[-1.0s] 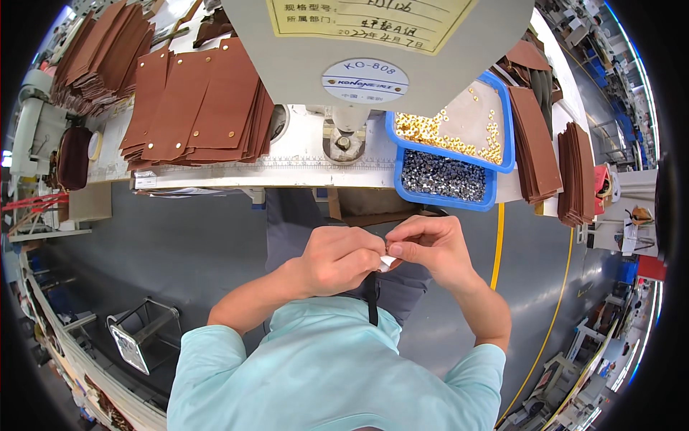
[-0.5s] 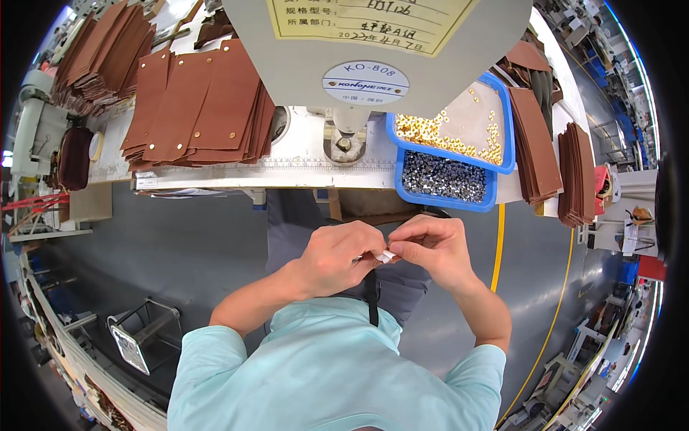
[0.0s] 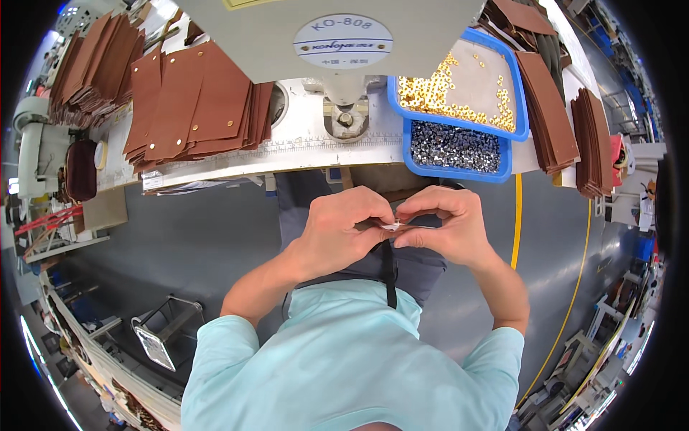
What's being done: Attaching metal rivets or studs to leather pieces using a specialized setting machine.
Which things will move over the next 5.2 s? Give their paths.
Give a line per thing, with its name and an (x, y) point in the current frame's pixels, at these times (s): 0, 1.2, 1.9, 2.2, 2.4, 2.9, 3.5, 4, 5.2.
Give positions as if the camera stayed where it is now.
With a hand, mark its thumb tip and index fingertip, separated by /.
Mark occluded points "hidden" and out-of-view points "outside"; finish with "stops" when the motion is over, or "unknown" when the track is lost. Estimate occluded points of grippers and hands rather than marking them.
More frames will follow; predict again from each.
brown leather piece with white backing: (394, 227) (388, 251) (398, 261) (388, 252) (387, 256) (377, 256) (378, 261) (381, 262) (387, 248)
brown cardboard box: (379, 180) (379, 180) (379, 180) (379, 180) (379, 180) (379, 180) (383, 194) (388, 192) (385, 201)
left hand: (391, 228)/(389, 219) (374, 284)/(375, 256) (379, 299)/(375, 273) (371, 288)/(362, 268) (366, 285)/(352, 268) (356, 283)/(344, 268) (356, 285)/(345, 277) (358, 283)/(345, 276) (358, 258)/(347, 250)
right hand: (399, 244)/(398, 210) (375, 276)/(381, 264) (376, 280)/(388, 276) (368, 273)/(371, 257) (363, 276)/(368, 268) (388, 215)/(379, 204) (386, 213)/(387, 209) (389, 217)/(387, 214) (402, 210)/(400, 201)

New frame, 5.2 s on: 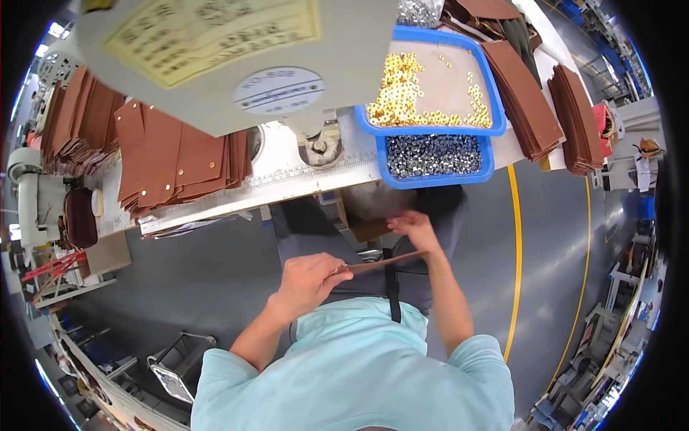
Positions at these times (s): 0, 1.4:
brown leather piece with white backing: (379, 263) (371, 245)
left hand: (352, 277)/(340, 271) (308, 247)/(305, 241)
right hand: (394, 222)/(391, 212) (421, 244)/(421, 239)

